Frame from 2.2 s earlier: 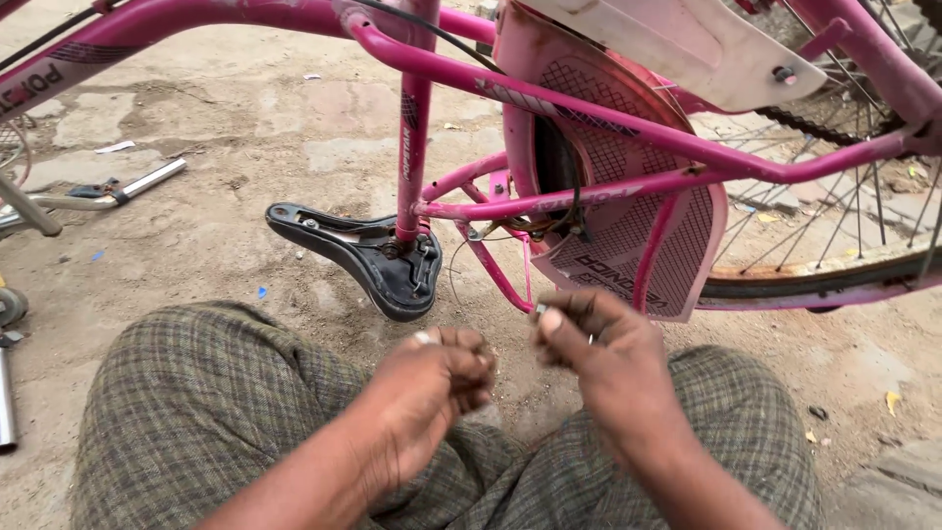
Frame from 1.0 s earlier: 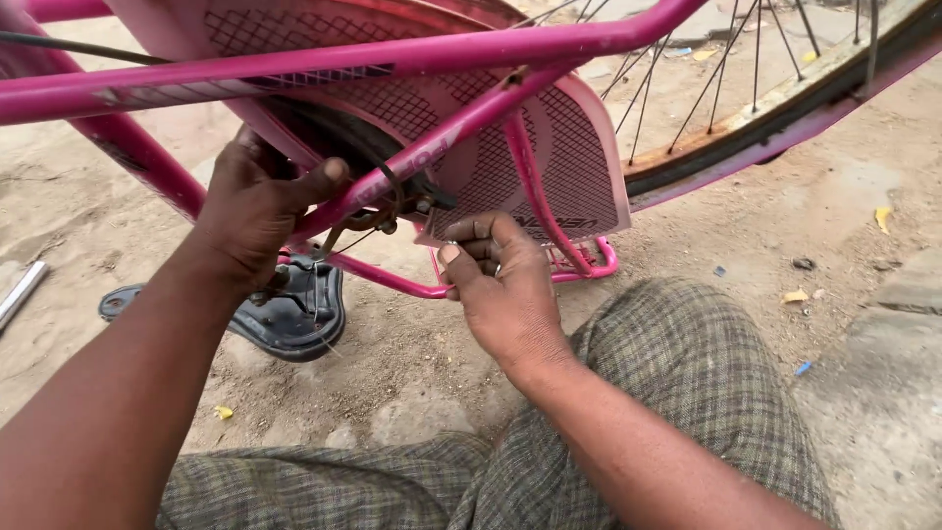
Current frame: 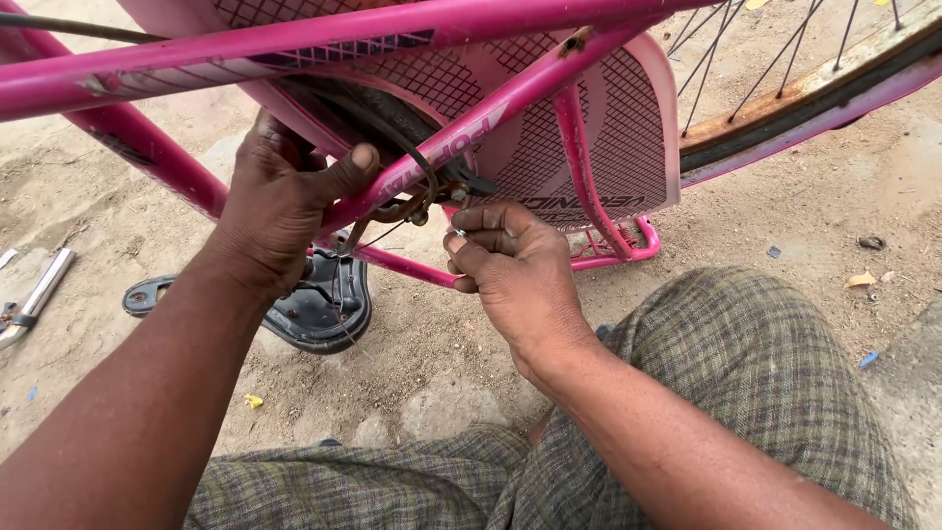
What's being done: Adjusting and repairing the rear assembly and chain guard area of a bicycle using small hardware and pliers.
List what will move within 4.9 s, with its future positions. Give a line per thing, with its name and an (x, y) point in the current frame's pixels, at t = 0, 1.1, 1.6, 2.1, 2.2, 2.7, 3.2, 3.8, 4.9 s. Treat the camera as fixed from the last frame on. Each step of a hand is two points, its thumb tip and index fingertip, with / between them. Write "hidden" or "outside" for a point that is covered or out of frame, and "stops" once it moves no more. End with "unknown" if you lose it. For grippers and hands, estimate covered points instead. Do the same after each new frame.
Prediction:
small silver bolt: (459, 233) (467, 258) (461, 269) (439, 276) (436, 273) (442, 267) (444, 266) (439, 275) (433, 219)
left hand: (375, 153)/(350, 101) (345, 143)/(321, 109) (352, 147)/(321, 122) (342, 145)/(315, 123) (344, 146)/(313, 117) (348, 147)/(316, 120) (352, 147)/(314, 121) (367, 148)/(336, 95) (345, 159)/(350, 116)
right hand: (450, 242)/(454, 227) (460, 271)/(466, 255) (454, 281)/(459, 264) (435, 288)/(440, 271) (432, 287)/(438, 270) (437, 281)/(441, 261) (439, 281)/(443, 259) (441, 288)/(441, 267) (431, 225)/(432, 213)

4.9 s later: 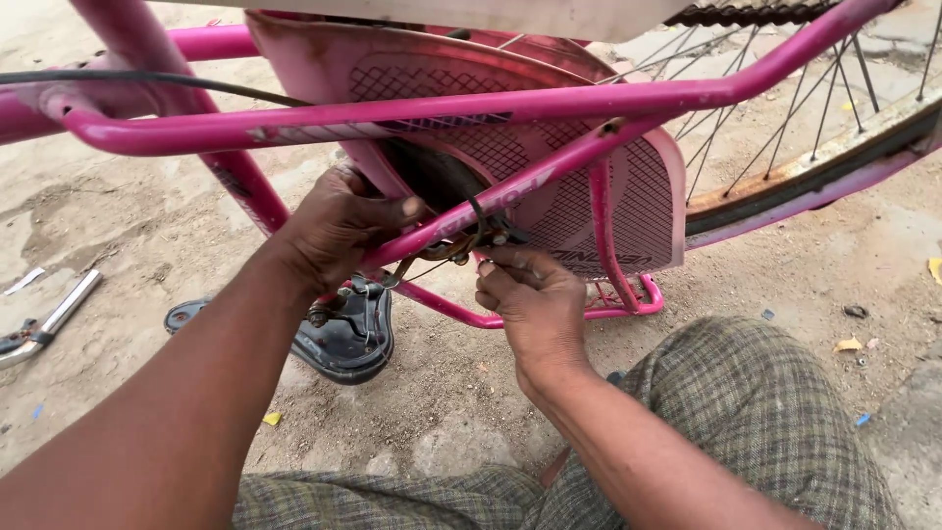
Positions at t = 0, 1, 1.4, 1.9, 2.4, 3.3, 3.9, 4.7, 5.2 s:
small silver bolt: (484, 261) hidden hidden hidden hidden hidden hidden (473, 398) hidden
left hand: (418, 205)/(422, 169) (370, 188)/(368, 181) (375, 196)/(371, 191) (360, 195)/(359, 191) (362, 188)/(374, 175) (372, 183)/(384, 169) (356, 179)/(386, 178) (396, 180)/(392, 147) (398, 172)/(391, 140)
right hand: (483, 266)/(483, 256) (408, 262)/(400, 237) (410, 283)/(398, 234) (424, 286)/(413, 230) (419, 288)/(425, 219) (405, 291)/(426, 201) (377, 270)/(405, 195) (465, 418)/(471, 384) (388, 312)/(399, 236)

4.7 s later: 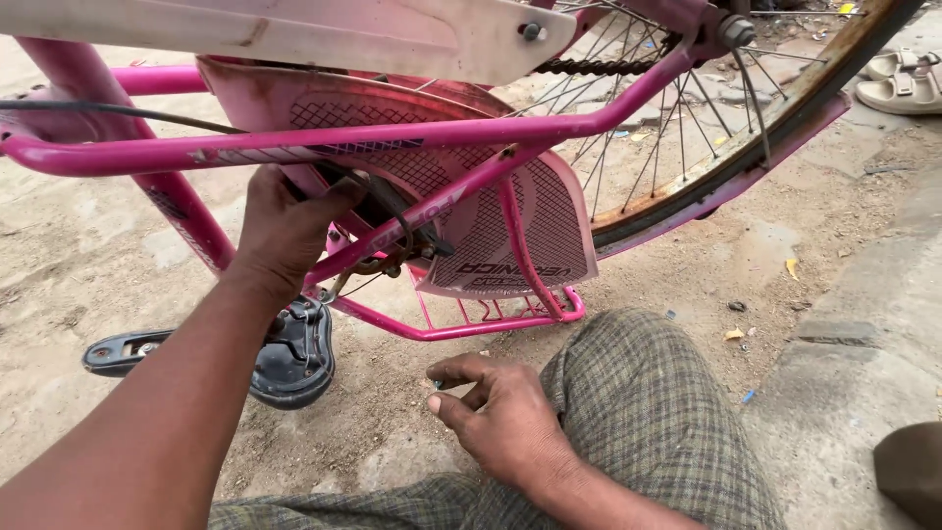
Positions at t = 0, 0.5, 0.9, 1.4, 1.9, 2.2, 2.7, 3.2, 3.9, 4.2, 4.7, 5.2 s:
left hand: (363, 193)/(358, 165) (364, 185)/(358, 158) (325, 193)/(328, 176) (258, 154)/(311, 167) (239, 149)/(315, 149) (244, 147)/(321, 152) (270, 158)/(313, 163) (323, 242)/(338, 204) (346, 238)/(332, 205) (366, 254)/(359, 215) (357, 244)/(355, 219) (361, 247)/(345, 220)
right hand: (432, 401)/(435, 374) (363, 300)/(370, 235) (352, 242)/(351, 231) (314, 233)/(332, 187) (313, 230)/(339, 198) (313, 237)/(327, 202) (310, 262)/(323, 210) (323, 283)/(339, 210) (344, 295)/(342, 216) (345, 287)/(345, 207) (347, 294)/(361, 218) (352, 295)/(359, 223)

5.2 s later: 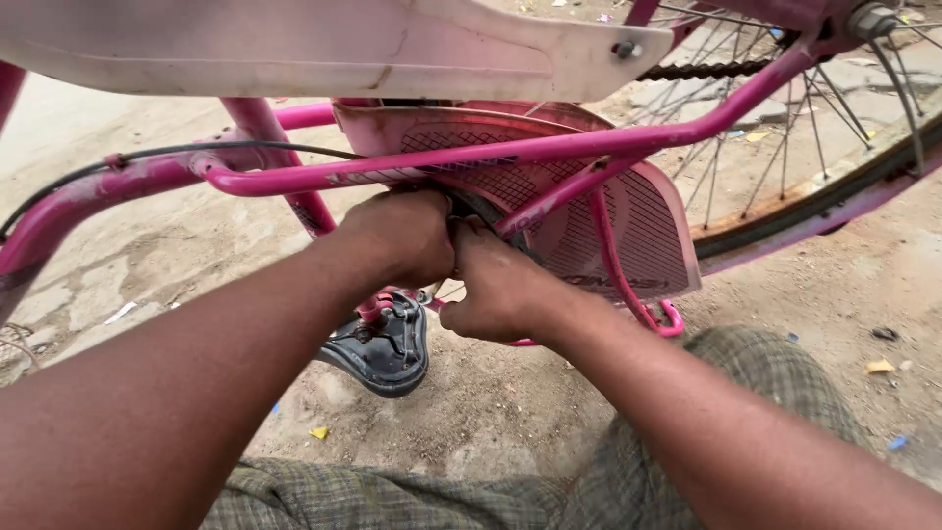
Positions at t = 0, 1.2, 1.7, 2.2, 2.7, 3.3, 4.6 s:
left hand: (449, 262)/(436, 236) (441, 274)/(436, 244) (446, 259)/(439, 233) (462, 271)/(451, 242) (453, 262)/(448, 244) (454, 266)/(453, 240) (472, 270)/(458, 241)
right hand: (440, 306)/(448, 239) (436, 298)/(445, 247) (425, 303)/(443, 249) (475, 362)/(477, 306) (428, 332)/(428, 289) (500, 288)/(485, 300) (481, 287)/(473, 292)

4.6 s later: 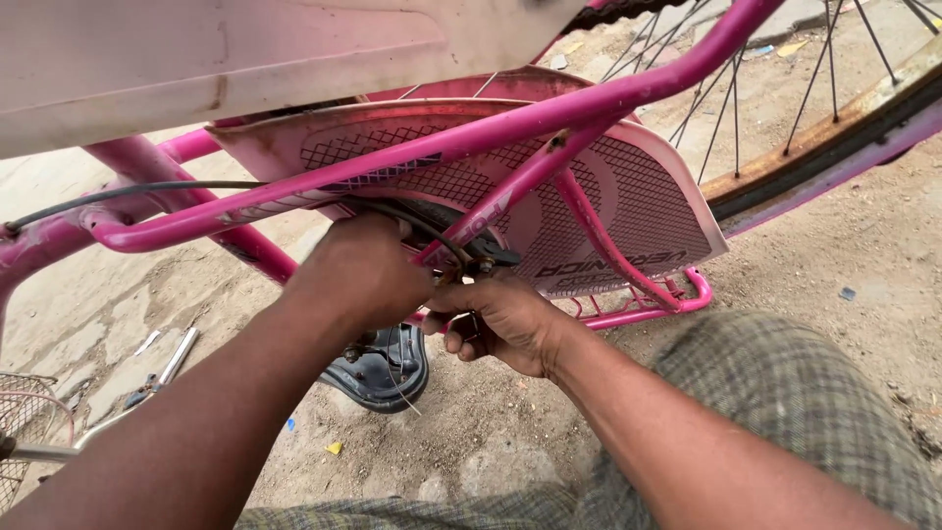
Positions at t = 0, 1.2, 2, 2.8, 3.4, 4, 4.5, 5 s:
left hand: (420, 279)/(407, 245) (423, 274)/(407, 265) (431, 278)/(412, 264) (420, 285)/(412, 255) (417, 295)/(403, 268) (421, 304)/(395, 270) (380, 305)/(370, 274) (385, 297)/(375, 271)
right hand: (435, 296)/(431, 300) (436, 297)/(450, 297) (444, 281)/(454, 295) (438, 298)/(444, 307) (435, 312)/(440, 304) (432, 316)/(431, 296) (424, 311)/(428, 318) (420, 314)/(430, 327)

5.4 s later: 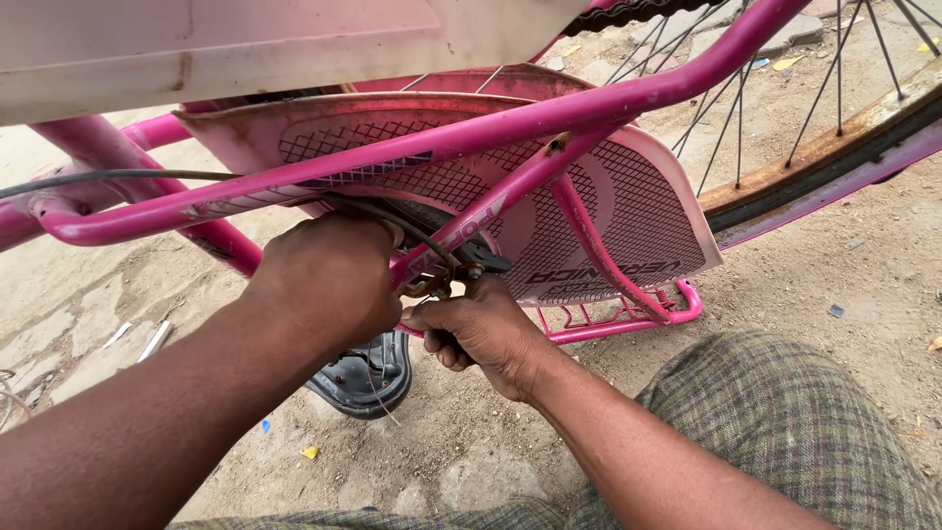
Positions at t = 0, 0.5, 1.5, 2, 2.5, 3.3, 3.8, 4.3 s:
left hand: (380, 297)/(370, 266) (387, 301)/(373, 267) (387, 295)/(375, 271) (393, 295)/(379, 268) (405, 293)/(384, 269) stops

